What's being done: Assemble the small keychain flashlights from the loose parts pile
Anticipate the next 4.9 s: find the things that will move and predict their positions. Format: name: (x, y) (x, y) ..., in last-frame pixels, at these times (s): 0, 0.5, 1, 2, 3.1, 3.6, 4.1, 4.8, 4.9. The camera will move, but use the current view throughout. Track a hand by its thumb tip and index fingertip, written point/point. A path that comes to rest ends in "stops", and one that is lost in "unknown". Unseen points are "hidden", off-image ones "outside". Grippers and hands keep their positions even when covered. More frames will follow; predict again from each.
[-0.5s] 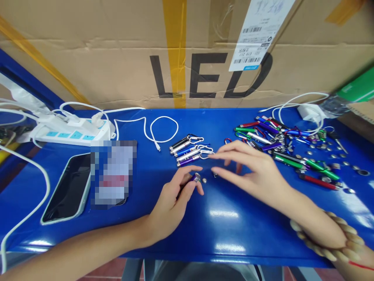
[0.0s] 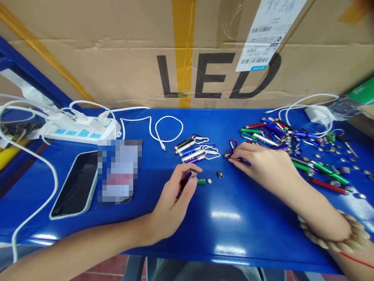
purple flashlight body: (188, 179) (183, 180) (186, 182) (179, 179) (187, 186) (187, 185) (187, 190) stops
silver end cap with ring: (227, 155) (225, 151) hidden hidden (211, 185) (205, 179) (201, 183) stops
purple carabiner clip: (233, 151) (230, 148) (212, 194) (219, 192) (209, 188) (210, 176) (205, 182) (208, 181) (208, 181)
left hand: (196, 178)/(201, 172) (202, 184)/(193, 183) (208, 187)/(197, 186) (197, 176)/(185, 179) (209, 188)/(205, 186) (204, 185)/(190, 191) (200, 185)/(194, 194) (202, 187)/(197, 196) (202, 188)/(197, 196)
right hand: (232, 158)/(234, 159) (229, 159)/(229, 156) (211, 200)/(211, 196) (216, 199)/(212, 195) (221, 183)/(214, 179) (213, 184)/(205, 172) (212, 191)/(199, 175) (214, 190)/(202, 179) (214, 189)/(202, 179)

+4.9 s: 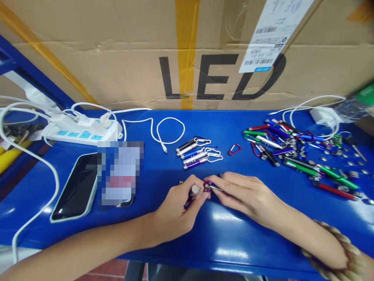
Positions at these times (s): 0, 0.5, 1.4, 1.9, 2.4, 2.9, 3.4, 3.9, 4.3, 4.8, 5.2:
purple flashlight body: (192, 196) (189, 192) (188, 190) (190, 193) (199, 198) (204, 196) (206, 203) (204, 196) (202, 192) (203, 195) (204, 197)
silver end cap with ring: (207, 187) (207, 188) (207, 191) (210, 194) (217, 192) (217, 196) (219, 203) (215, 195) (214, 191) (215, 194) (214, 196)
purple carabiner clip: (212, 186) (210, 185) (221, 165) stops
left hand: (205, 192)/(199, 201) (209, 191)/(193, 197) (212, 193)/(193, 193) (214, 197)/(195, 197) (215, 205)/(206, 206) (209, 198)/(214, 200) (211, 204)/(213, 205) (209, 196)/(220, 192) (205, 192)/(214, 189) (206, 196)/(210, 198) (208, 197)/(212, 199)
right hand: (218, 194)/(205, 183) (220, 195)/(205, 181) (226, 169)/(220, 162) (224, 192)/(212, 186) (220, 193)/(218, 193) (220, 198)/(221, 198) (218, 211)/(223, 208) (214, 200)/(225, 203) (221, 195)/(216, 195) (216, 194)/(218, 200) (211, 195)/(216, 200)

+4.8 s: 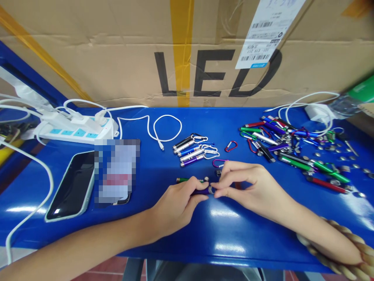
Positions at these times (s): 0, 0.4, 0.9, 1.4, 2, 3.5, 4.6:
purple flashlight body: (199, 191) (200, 193) (201, 191) (197, 186) (201, 193) (200, 190) (107, 163)
silver end cap with ring: (211, 190) (210, 192) (210, 190) (208, 184) (210, 192) (210, 189) (116, 159)
left hand: (203, 192)/(206, 194) (204, 193)/(208, 195) (206, 192)/(214, 185) (200, 187)/(208, 184) (202, 192)/(208, 193) (203, 190)/(213, 186) (112, 162)/(121, 161)
right hand: (212, 190)/(214, 196) (208, 191)/(213, 196) (209, 186)/(220, 196) (213, 189)/(209, 182) (207, 193)/(211, 195) (206, 189)/(218, 194) (215, 186)/(208, 179)

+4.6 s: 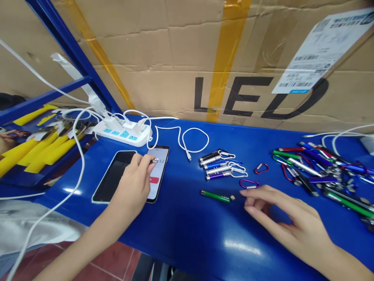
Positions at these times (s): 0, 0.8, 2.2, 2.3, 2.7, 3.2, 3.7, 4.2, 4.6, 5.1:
purple flashlight body: (148, 162) hidden hidden hidden (232, 205) (230, 199) (230, 204) (228, 203) (225, 203) (219, 196)
silver end cap with ring: (155, 161) (250, 209) (243, 210) (242, 212) (239, 208) (239, 201) (239, 205) (238, 203) (232, 202) (229, 196)
left hand: (153, 163)/(157, 163) (242, 200)/(255, 209) (239, 206)/(241, 225) (239, 206)/(244, 221) (234, 204)/(241, 216) (226, 206)/(237, 198) (227, 205)/(238, 203) (229, 208)/(234, 201) (226, 202)/(230, 203) (223, 196)/(234, 196)
right hand: (248, 206)/(242, 196) (250, 215)/(244, 206) (250, 214)/(239, 209) (250, 213)/(240, 211) (248, 205)/(236, 207) (245, 200)/(241, 206) (238, 205)/(241, 209) (232, 202)/(242, 207) (227, 203)/(240, 213) (229, 197)/(235, 199)

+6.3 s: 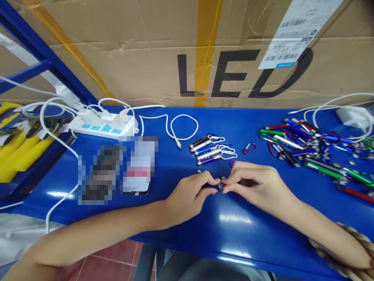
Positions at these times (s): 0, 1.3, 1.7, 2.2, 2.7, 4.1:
purple flashlight body: (211, 186) (210, 183) (209, 179) (209, 182) (210, 186) (206, 177)
silver end cap with ring: (221, 186) (220, 183) (219, 179) (220, 182) (222, 185) (219, 177)
left hand: (214, 187)/(217, 191) (216, 183)/(225, 180) (214, 180)/(221, 177) (212, 183)/(217, 183) (214, 187)/(216, 191) (213, 176)/(219, 182)
right hand: (220, 185)/(223, 191) (218, 181)/(233, 190) (226, 180)/(222, 174) (229, 181)/(223, 184) (225, 185)/(224, 189) (224, 181)/(220, 174)

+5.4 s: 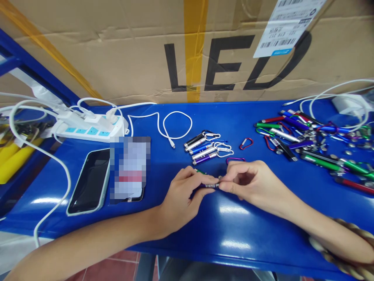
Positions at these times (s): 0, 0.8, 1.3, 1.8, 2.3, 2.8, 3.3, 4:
purple flashlight body: (206, 186) (205, 178) (208, 187) (208, 188) (208, 185) (204, 182) (207, 189) (203, 188)
silver end cap with ring: (217, 186) (216, 178) (219, 187) (217, 187) (218, 184) (217, 182) (220, 189) (217, 185)
left hand: (211, 185)/(219, 185) (208, 179)/(217, 182) (210, 187)/(218, 189) (210, 185)/(215, 191) (210, 185)/(220, 182) (211, 182)/(218, 183) (212, 188)/(215, 193) (212, 188)/(214, 191)
right hand: (215, 184)/(227, 191) (221, 181)/(216, 174) (219, 187)/(221, 189) (215, 186)/(226, 194) (214, 184)/(230, 193) (226, 181)/(220, 181) (222, 190)/(221, 190) (216, 184)/(224, 189)

